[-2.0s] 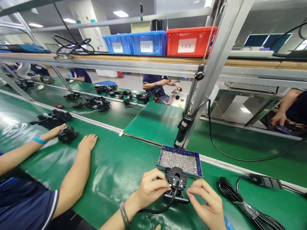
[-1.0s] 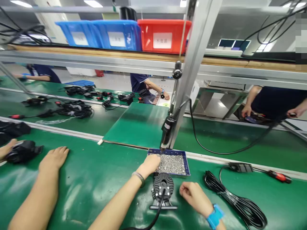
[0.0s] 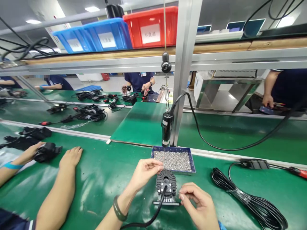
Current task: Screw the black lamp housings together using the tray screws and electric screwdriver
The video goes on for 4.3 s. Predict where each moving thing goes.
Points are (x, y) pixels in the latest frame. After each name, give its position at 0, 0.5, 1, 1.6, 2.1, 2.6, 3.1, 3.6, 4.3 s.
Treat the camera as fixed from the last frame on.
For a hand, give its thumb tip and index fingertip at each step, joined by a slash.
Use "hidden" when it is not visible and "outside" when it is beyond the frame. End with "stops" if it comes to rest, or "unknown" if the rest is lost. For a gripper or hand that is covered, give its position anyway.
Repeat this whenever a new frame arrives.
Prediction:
black electric screwdriver: (167, 128) (167, 128) (167, 128) (167, 128) (167, 128) (167, 128) (167, 128) (208, 140) (194, 165)
left hand: (163, 166)/(163, 164) (161, 172)/(161, 171) (161, 172)/(163, 172) (165, 224)/(161, 172) (170, 213)/(165, 176) (170, 211)/(165, 175) (179, 217)/(166, 179) (176, 207)/(168, 178) (177, 210)/(168, 182)
right hand: (181, 193)/(180, 195) (181, 195)/(173, 193) (178, 161)/(180, 165) (180, 159)/(182, 161) (174, 171)/(171, 170) (177, 172)/(166, 161) (170, 138)/(173, 126) (192, 142)/(193, 124) unknown

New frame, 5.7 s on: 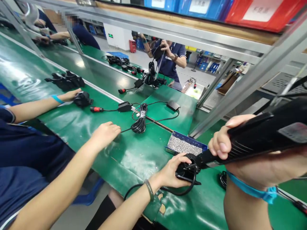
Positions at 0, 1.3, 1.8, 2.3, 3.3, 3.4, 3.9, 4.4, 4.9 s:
black finned lamp housing with cable: (188, 169) (189, 169) (191, 169) (191, 169) (192, 164) (190, 164) (188, 164) stops
black electric screwdriver: (259, 135) hidden hidden (225, 129) (304, 153) outside outside (306, 148) (306, 153)
left hand: (190, 185)/(190, 163) (193, 185)/(192, 163) (198, 180)/(195, 165) (195, 179)/(195, 166) (200, 172)/(193, 153) (194, 170)/(197, 151) (191, 180)/(201, 158) (188, 176)/(199, 159) (190, 178)/(198, 157)

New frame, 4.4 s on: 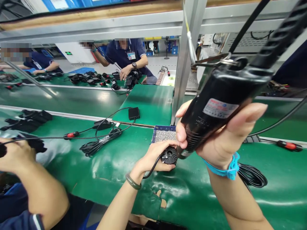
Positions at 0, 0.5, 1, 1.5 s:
black electric screwdriver: (216, 107) (214, 112) (225, 113) (193, 109)
left hand: (173, 165)/(178, 145) (175, 166)/(177, 144) (175, 168)/(178, 145) (174, 163)/(170, 140)
right hand: (267, 99)/(178, 116) (249, 108)/(175, 120) (244, 115)/(172, 127) (203, 92)/(188, 97)

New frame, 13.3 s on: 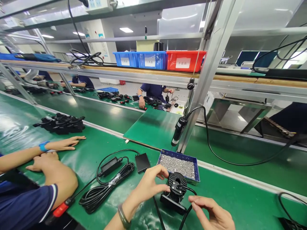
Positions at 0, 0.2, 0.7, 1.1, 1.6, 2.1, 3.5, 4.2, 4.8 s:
black finned lamp housing with cable: (176, 188) (177, 187) (177, 187) (176, 189) (176, 189) (176, 189) (172, 201) (166, 204) (159, 198)
left hand: (173, 190)/(169, 178) (172, 197)/(176, 171) (171, 200)/(175, 172) (170, 169)/(172, 168) (173, 165)/(171, 163) (168, 171)/(172, 171) (176, 223)/(173, 193) (170, 226)/(162, 198) (161, 215)/(154, 195)
right hand: (193, 203)/(195, 203) (190, 200)/(186, 200) (194, 212)/(187, 199) (184, 160)/(182, 165) (180, 173)/(183, 175) (185, 167)/(186, 167) (179, 184)/(179, 189) (188, 191)/(187, 196) (179, 205)/(175, 206)

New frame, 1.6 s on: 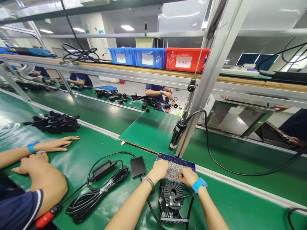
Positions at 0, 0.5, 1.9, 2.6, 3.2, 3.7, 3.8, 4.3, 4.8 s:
black finned lamp housing with cable: (172, 197) (172, 197) (168, 212) (160, 216) (153, 208) (164, 201) (164, 204) (162, 208) (163, 205)
left hand: (171, 170)/(168, 167) (165, 178)/(169, 178) outside/(169, 204) outside/(156, 210) (155, 229)/(148, 206) (164, 223)/(163, 199) (164, 225)/(164, 199) outside/(161, 204) outside/(162, 202)
right hand: (177, 178)/(181, 180) (183, 173)/(183, 173) (176, 194)/(175, 199) (185, 199)/(184, 204) (175, 214)/(171, 214) (181, 190)/(179, 190) (180, 193)/(178, 193) (172, 195)/(172, 198) (179, 202)/(170, 195)

